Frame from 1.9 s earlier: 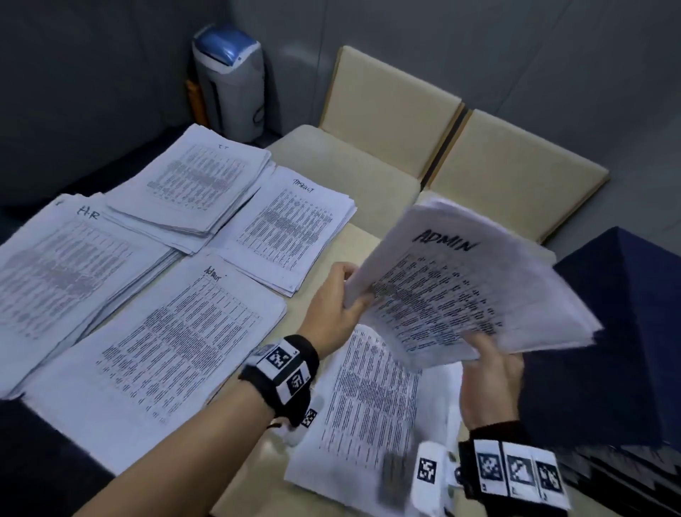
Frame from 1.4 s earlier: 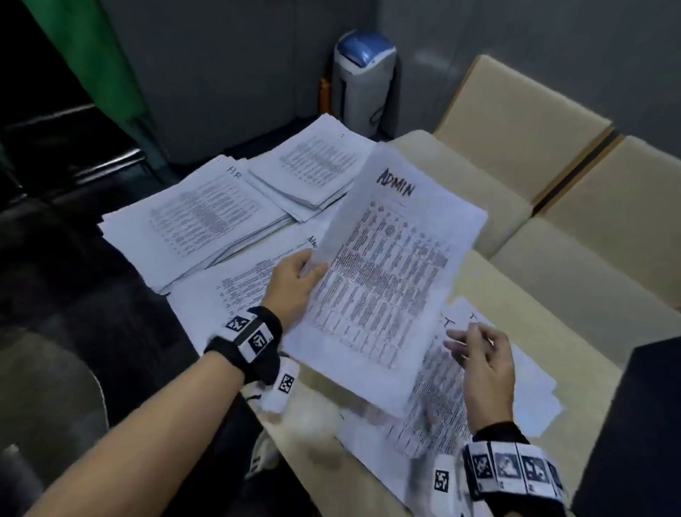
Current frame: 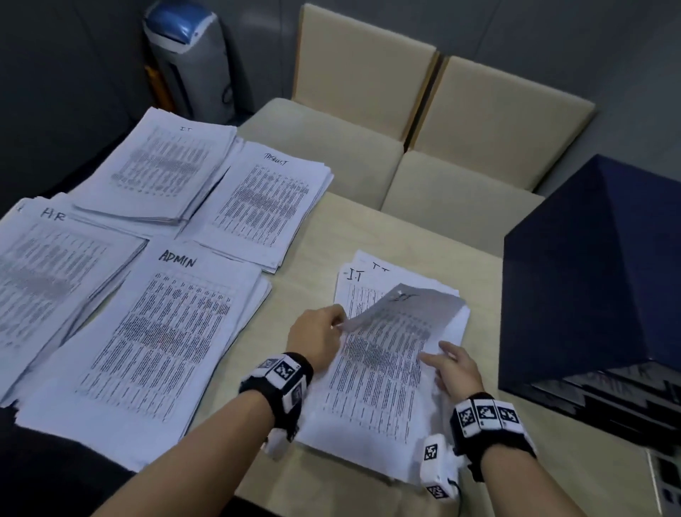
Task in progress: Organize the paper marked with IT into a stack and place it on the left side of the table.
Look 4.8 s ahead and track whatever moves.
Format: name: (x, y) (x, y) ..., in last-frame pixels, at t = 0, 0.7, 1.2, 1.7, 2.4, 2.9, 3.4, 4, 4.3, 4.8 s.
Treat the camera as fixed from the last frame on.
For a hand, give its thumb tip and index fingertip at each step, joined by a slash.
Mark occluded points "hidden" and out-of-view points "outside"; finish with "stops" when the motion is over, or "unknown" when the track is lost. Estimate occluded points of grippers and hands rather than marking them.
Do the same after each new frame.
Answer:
paper sheets marked IT: (381, 368) (403, 366) (418, 372) (415, 378) (418, 362) (412, 379) (424, 378) (440, 234) (382, 246) (70, 279)
left hand: (337, 325)/(343, 328) (343, 308)/(345, 309) (343, 317)/(356, 309) (355, 324)/(334, 316) (352, 331)/(365, 336) (357, 327)/(339, 323) (353, 341)/(372, 336) (390, 227)/(373, 233) (321, 280)/(326, 285) outside
right hand: (419, 358)/(438, 344) (450, 371)/(455, 363) (460, 367)/(461, 356) (469, 359)/(472, 350) (456, 366)/(455, 355) (466, 378)/(466, 363) (463, 373)/(469, 364) (482, 256)/(483, 259) (409, 278)/(418, 270) (285, 348)/(285, 349)

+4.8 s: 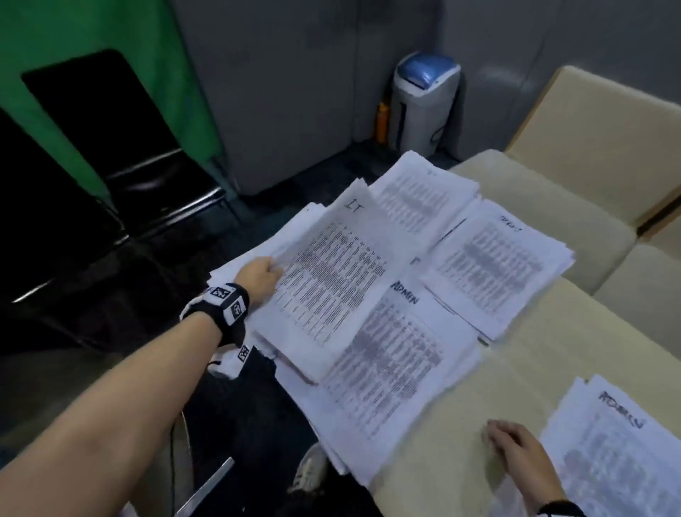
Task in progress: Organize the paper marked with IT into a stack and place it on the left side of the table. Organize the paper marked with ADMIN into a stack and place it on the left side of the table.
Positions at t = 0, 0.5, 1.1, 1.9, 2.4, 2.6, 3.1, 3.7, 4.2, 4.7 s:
paper sheets marked IT: (328, 277) hidden hidden (415, 208) stops
paper sheets marked ADMIN: (617, 469) (617, 469) (617, 469) (637, 513) outside outside outside outside outside outside

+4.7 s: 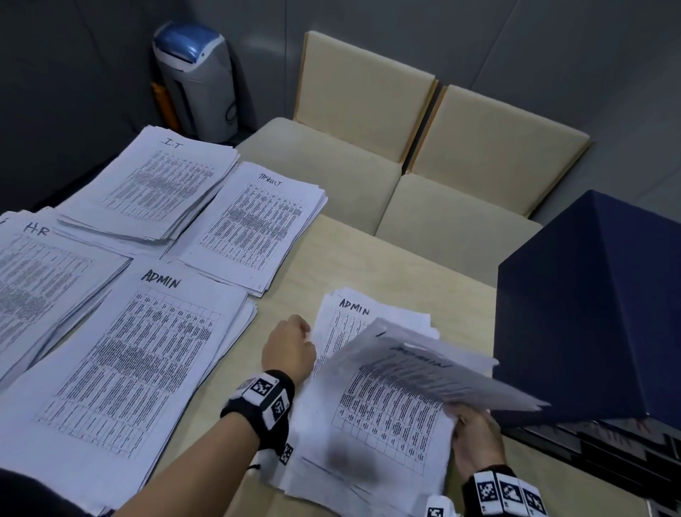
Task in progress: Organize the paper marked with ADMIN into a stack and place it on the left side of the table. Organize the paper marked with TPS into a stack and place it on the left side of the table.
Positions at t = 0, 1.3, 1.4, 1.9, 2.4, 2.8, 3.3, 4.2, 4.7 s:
paper sheets marked ADMIN: (394, 405) (385, 404) (379, 397) (384, 412) (411, 400) (431, 308) (400, 287) (150, 345) (142, 345)
paper sheets marked TPS: hidden hidden hidden hidden (336, 394) (336, 394) (336, 394) (336, 394) (351, 368)
left hand: (304, 344)/(310, 334) (332, 355)/(317, 341) (332, 352)/(321, 339) (325, 346)/(318, 339) (339, 383)/(346, 359) (365, 321)/(353, 303) (335, 306)/(326, 304) (75, 373)/(78, 345) (312, 334)/(300, 321)
right hand: (442, 413)/(443, 403) (431, 405)/(425, 397) (428, 401)/(422, 392) (452, 412)/(443, 393) (452, 414)/(446, 404) (473, 308)/(469, 306) (416, 307)/(413, 326) (349, 378)/(351, 373) (408, 385)/(423, 393)

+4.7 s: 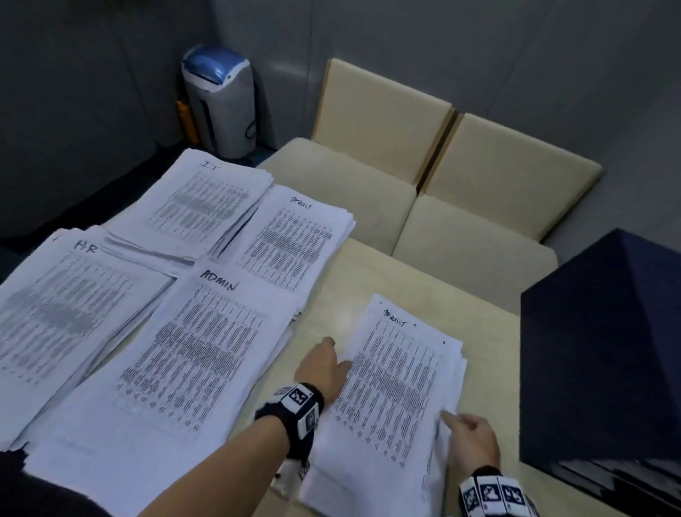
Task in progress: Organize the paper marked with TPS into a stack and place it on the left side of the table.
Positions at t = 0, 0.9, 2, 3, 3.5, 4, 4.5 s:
paper sheets marked TPS: (388, 394) (425, 434) (429, 440) (425, 438) (445, 431) (438, 456) (430, 449)
left hand: (347, 358)/(333, 345) (356, 360)/(335, 379) (357, 376)/(371, 391) (361, 389)/(379, 388) (353, 367)/(366, 360) (360, 372)/(375, 375) (361, 389)/(347, 372)
right hand: (439, 412)/(452, 420) (457, 450)/(454, 445) (463, 445)/(459, 436) (461, 433)/(456, 425) (478, 453)/(485, 428) (476, 437)/(466, 427) (469, 447)/(468, 434)

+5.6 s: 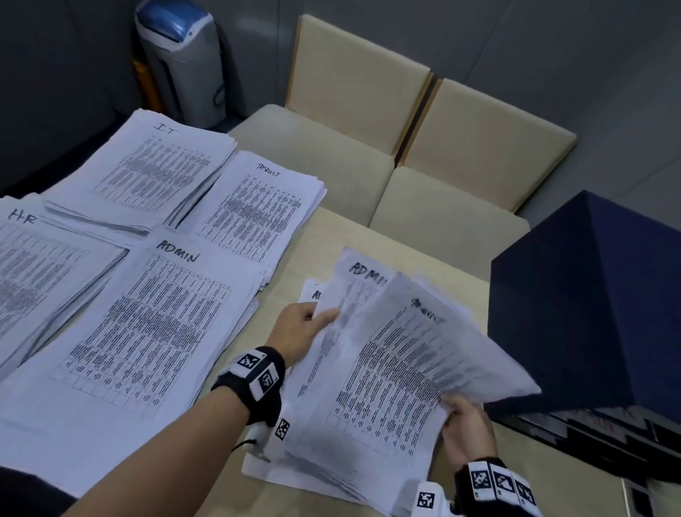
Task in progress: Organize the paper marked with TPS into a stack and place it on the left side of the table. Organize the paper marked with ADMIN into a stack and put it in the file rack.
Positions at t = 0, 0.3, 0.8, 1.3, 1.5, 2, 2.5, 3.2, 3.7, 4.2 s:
paper sheets marked TPS: (396, 389) (397, 394) (407, 333) (383, 287) (367, 277) (259, 211) (259, 211) (253, 219) stops
paper sheets marked ADMIN: (335, 330) (379, 329) (324, 296) (324, 296) (324, 296) (324, 296) (348, 303) (415, 377) (408, 397) (420, 384)
left hand: (340, 310)/(312, 324) (337, 314)/(343, 320) (375, 312)/(366, 301) (327, 301)/(321, 298) (304, 295)/(307, 297) (203, 207)/(207, 215) (279, 229)/(272, 218) (326, 345)/(314, 346) (317, 326)/(323, 346) (381, 376)/(371, 358)
right hand: (442, 401)/(442, 393) (447, 381)/(444, 369) (441, 343)/(448, 334) (400, 344)/(400, 329) (396, 342)/(394, 335) (375, 325)/(398, 333) (394, 339)/(405, 336) (427, 422)/(426, 410) (419, 409)/(421, 400) (439, 356)/(438, 356)

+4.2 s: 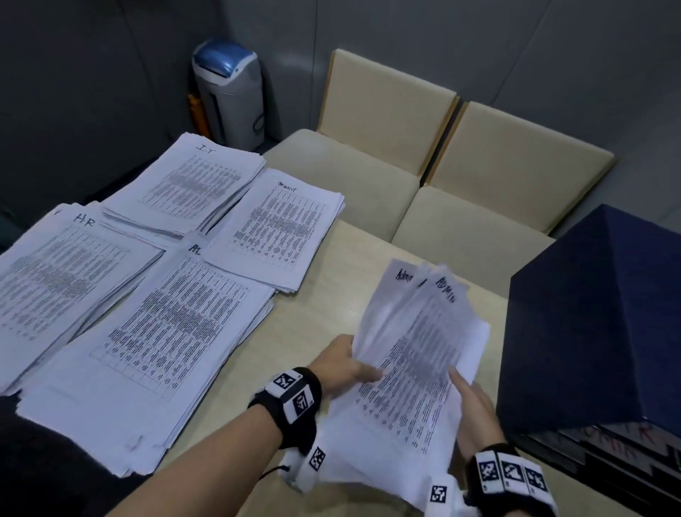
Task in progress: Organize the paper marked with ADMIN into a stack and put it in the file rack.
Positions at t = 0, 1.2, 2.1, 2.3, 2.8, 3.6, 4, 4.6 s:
paper sheets marked ADMIN: (410, 378) (162, 328) (109, 341) (113, 339) (192, 304) (475, 458) (465, 449) (456, 393)
left hand: (381, 376)/(374, 360) (119, 317)/(118, 304) (189, 285)/(190, 270) (225, 238)/(239, 240) (262, 273)/(271, 269) (399, 339)/(405, 296) (404, 363)/(393, 320) (412, 346)/(392, 311)
right hand: (445, 365)/(446, 367) (232, 348)/(237, 364) (236, 368)/(238, 355) (231, 363)/(237, 358) (360, 379)/(372, 361) (531, 401)/(647, 376) (552, 384)/(572, 352) (475, 396)/(498, 376)

